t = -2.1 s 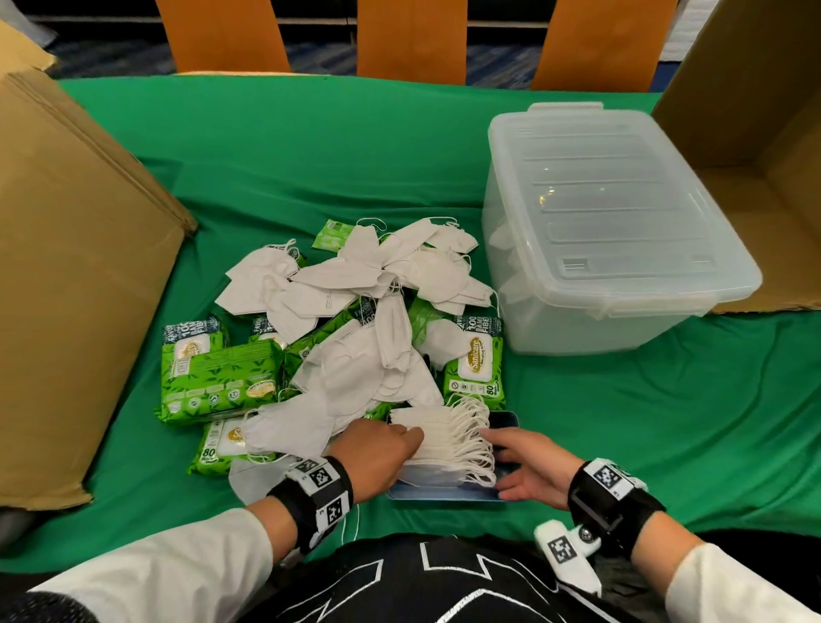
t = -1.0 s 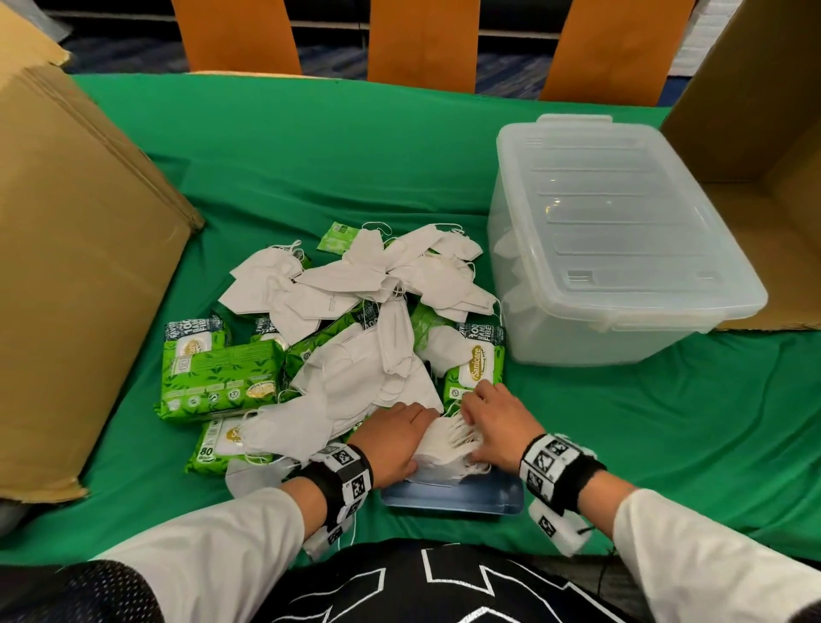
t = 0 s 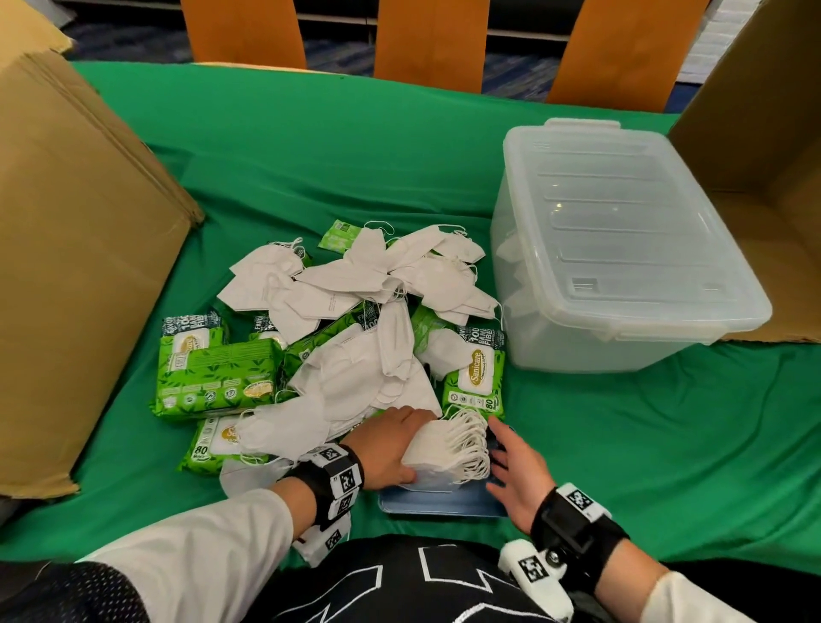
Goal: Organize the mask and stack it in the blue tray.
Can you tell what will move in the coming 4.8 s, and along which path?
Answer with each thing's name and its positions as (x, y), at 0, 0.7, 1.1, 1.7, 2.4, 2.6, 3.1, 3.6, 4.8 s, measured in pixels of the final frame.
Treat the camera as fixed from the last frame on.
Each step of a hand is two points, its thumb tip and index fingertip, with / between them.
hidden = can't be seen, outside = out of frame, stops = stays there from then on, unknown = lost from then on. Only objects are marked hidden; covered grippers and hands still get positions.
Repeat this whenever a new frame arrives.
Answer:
stack of white masks: (446, 450) (440, 450) (430, 455) stops
white folded mask: (317, 301) (317, 301) (317, 301) (317, 301) (323, 272) (317, 283) (314, 290) (340, 325) (394, 383)
white folded mask: (437, 281) (437, 281) (437, 281) (437, 281) (421, 294) (431, 305) (418, 273) (428, 360) (409, 392)
left hand: (416, 474)/(432, 411) (408, 488)/(425, 403) (383, 421)/(384, 378) (315, 312)/(326, 301) (332, 296)/(328, 310) (325, 298)/(325, 310) (298, 298)/(288, 269) (324, 328)/(326, 306) (379, 368)/(390, 360)
right hand: (485, 422)/(477, 430) (491, 408)/(487, 432) (520, 340)/(500, 348) (421, 278)/(409, 268) (409, 301)/(418, 267) (426, 292)/(421, 282) (419, 262)/(427, 241) (441, 351)/(432, 341) (416, 378)/(426, 353)

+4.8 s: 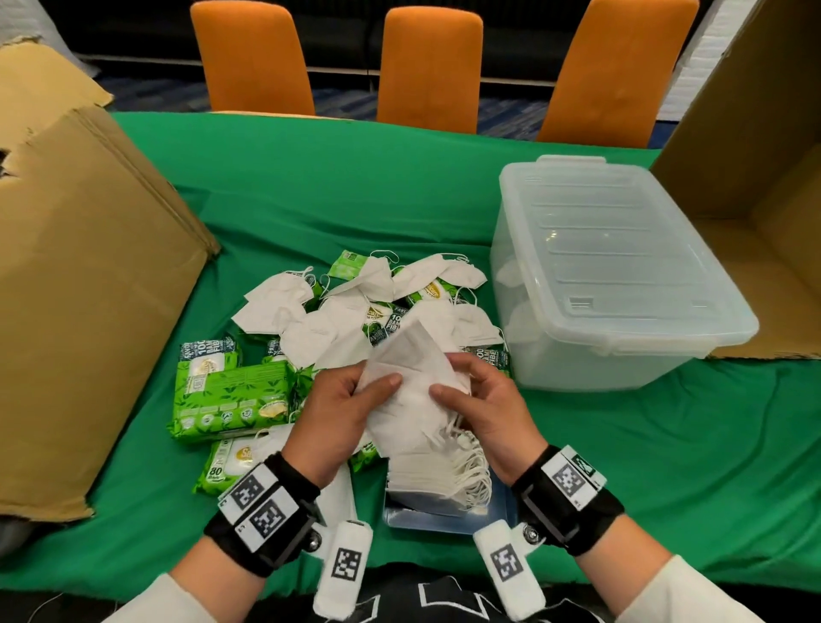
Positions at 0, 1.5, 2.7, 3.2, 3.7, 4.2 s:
white folded mask: (410, 389) (386, 378) (422, 407) (416, 445) (439, 492) hidden
white folded mask: (421, 405) (395, 389) (426, 415) (420, 451) (443, 496) hidden
left hand: (393, 380)/(403, 373) (372, 379)/(366, 370) (400, 388)/(404, 362) (382, 437)/(360, 435) (403, 491)/(395, 487) (380, 524)/(399, 494)
right hand: (429, 389)/(437, 366) (440, 361)/(464, 371) (441, 397)/(449, 404) (462, 433)/(476, 437) (485, 480)/(490, 473) (495, 477)/(502, 478)

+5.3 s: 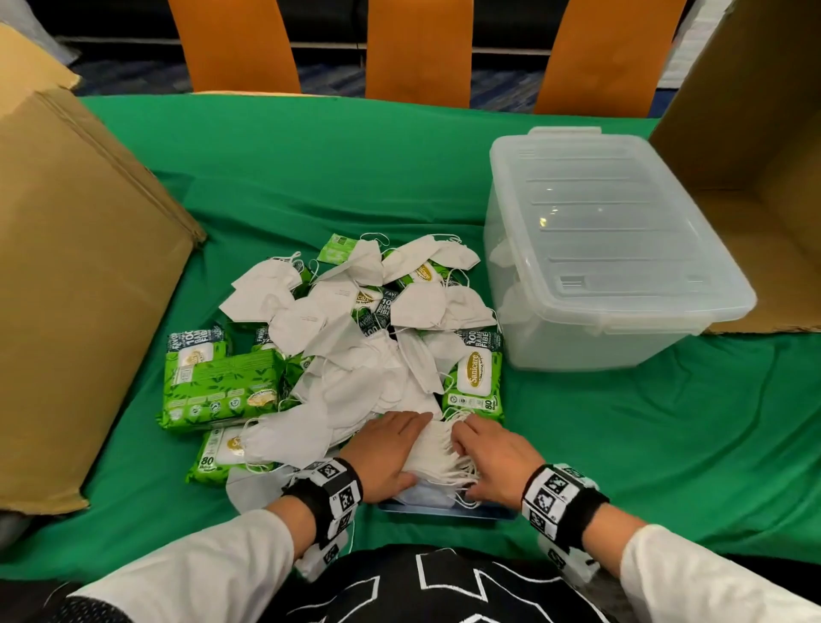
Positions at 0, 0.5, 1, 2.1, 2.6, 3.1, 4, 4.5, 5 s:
blue tray: (449, 507) (449, 507) (449, 507) (446, 499) (459, 492) (459, 478) (457, 480) stops
stack of white masks: (439, 456) (437, 452) (435, 451) (428, 459) (447, 449) (451, 435) (449, 435) (451, 440) (459, 438)
left hand: (416, 471)/(426, 409) (412, 475)/(422, 409) (411, 494)/(402, 404) (391, 430)/(392, 422) (410, 411)/(414, 413) (415, 391)/(416, 400) (408, 393)/(408, 402) (417, 465)/(404, 390) (426, 467)/(445, 390)
right hand: (469, 490)/(464, 453) (466, 432)/(476, 446) (488, 427)/(477, 444) (465, 411)/(433, 423) (487, 402)/(456, 408) (481, 388)/(457, 400) (483, 393)/(457, 399) (493, 409)/(479, 439) (495, 406)/(469, 425)

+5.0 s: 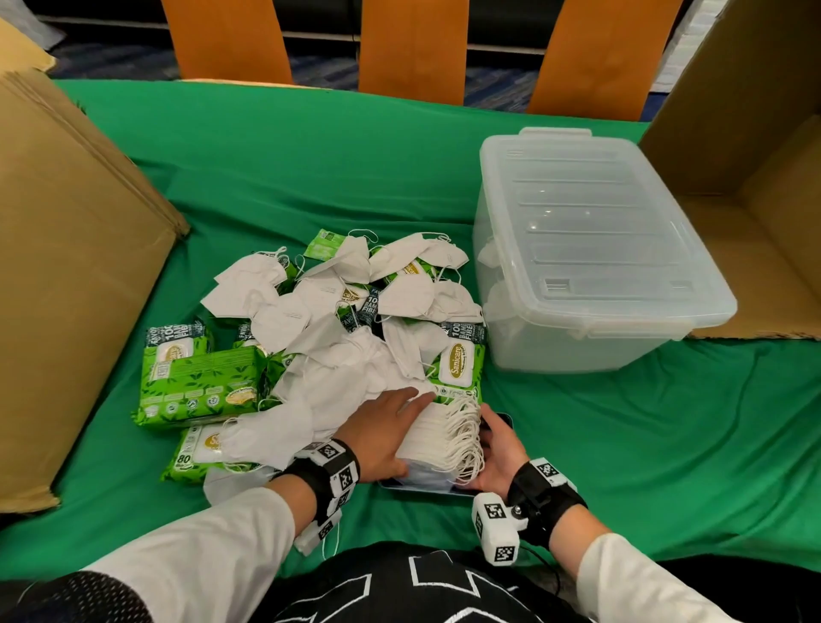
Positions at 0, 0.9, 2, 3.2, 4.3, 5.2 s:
white folded mask: (278, 324) (278, 324) (278, 324) (276, 317) (379, 355) (398, 408)
white folded mask: (319, 294) (319, 294) (319, 294) (309, 274) (397, 364) (406, 410)
left hand: (406, 468)/(428, 391) (426, 461)/(430, 391) (397, 397)/(393, 355) (270, 311)/(264, 300) (352, 329)/(358, 315) (361, 388)/(371, 363)
right hand: (477, 407)/(451, 426) (469, 407)/(439, 423) (470, 336)/(458, 339) (326, 280)/(325, 275) (436, 353)/(424, 351) (423, 402)/(426, 387)

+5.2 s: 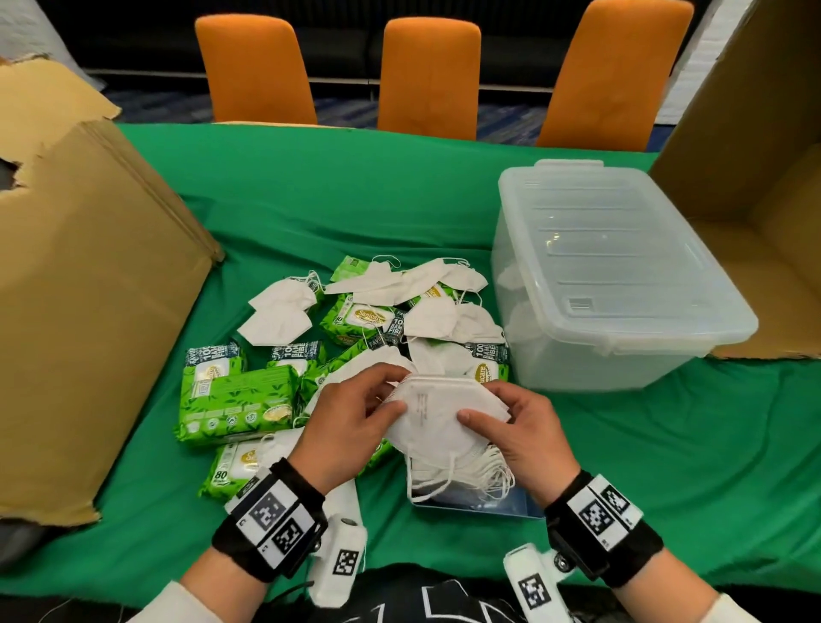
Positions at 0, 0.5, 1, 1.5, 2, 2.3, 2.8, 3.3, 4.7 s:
stack of white masks: (464, 475) (464, 475) (464, 475) (464, 475) (464, 475) (464, 475) (464, 475) (462, 455) (459, 459)
white folded mask: (440, 419) (424, 411) (427, 413) (428, 411) (442, 407) (458, 409) (471, 463) (472, 487) hidden
white folded mask: (446, 421) (432, 405) (433, 408) (434, 408) (449, 407) (465, 409) (477, 464) (477, 487) hidden
left hand: (401, 401)/(412, 377) (400, 389)/(411, 369) (404, 379)/(423, 342) (410, 379)/(417, 363) (408, 407)/(402, 405) (420, 405)/(413, 405) (439, 464)/(441, 458) (422, 483)/(434, 476) (451, 493)/(434, 408)
right hand: (460, 414)/(463, 400) (448, 417)/(450, 396) (441, 430)/(445, 414) (451, 419)/(458, 414) (516, 346)/(528, 379) (505, 385)/(513, 381) (517, 456)/(521, 449) (506, 477)/(510, 475) (490, 423)/(462, 431)

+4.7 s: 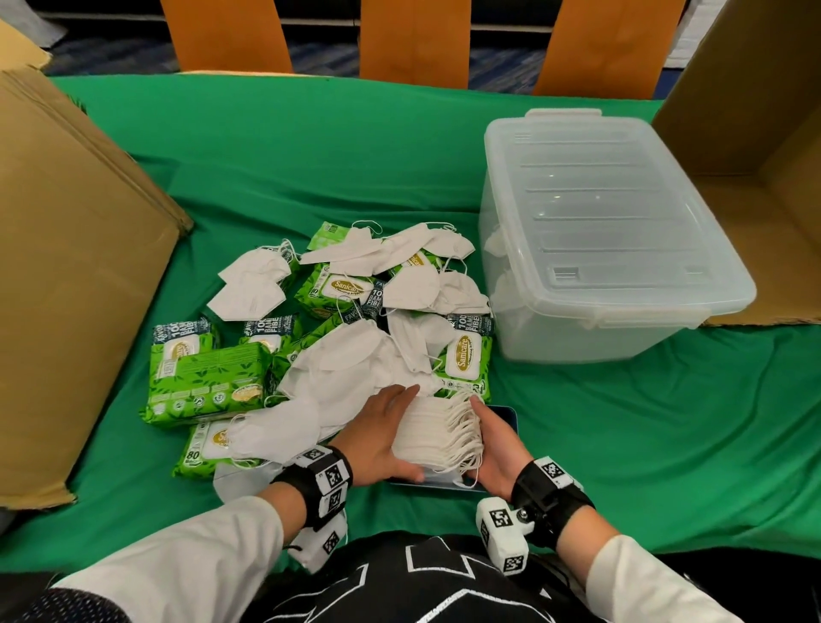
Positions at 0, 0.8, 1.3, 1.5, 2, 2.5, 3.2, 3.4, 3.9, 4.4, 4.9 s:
white fish-shaped mask: (272, 432) (272, 432) (272, 432) (274, 427) (258, 369) (201, 340) (307, 342) (308, 345) (272, 346) (290, 338) (290, 338)
white fish-shaped mask: (346, 346) (346, 346) (346, 346) (346, 346) (346, 346) (326, 349) (356, 313) (355, 301) (352, 340) (330, 324) (330, 324)
left hand: (426, 471)/(411, 385) (391, 398)/(395, 405) (307, 393)/(310, 384) (287, 430)/(288, 396) (271, 373)/(262, 385) (221, 341)/(209, 355) (311, 367)/(308, 320) (300, 356)/(307, 307) (268, 325)/(267, 304) (243, 306)/(228, 290) (247, 312)/(240, 301)
right hand: (468, 399)/(441, 407) (462, 394)/(445, 402) (481, 378)/(470, 378) (426, 369)/(417, 373) (333, 381)/(341, 381) (343, 351)/(357, 315) (373, 309)/(368, 310) (377, 278)/(372, 271) (375, 359)/(391, 339) (356, 274)/(356, 275) (310, 236)/(314, 242)

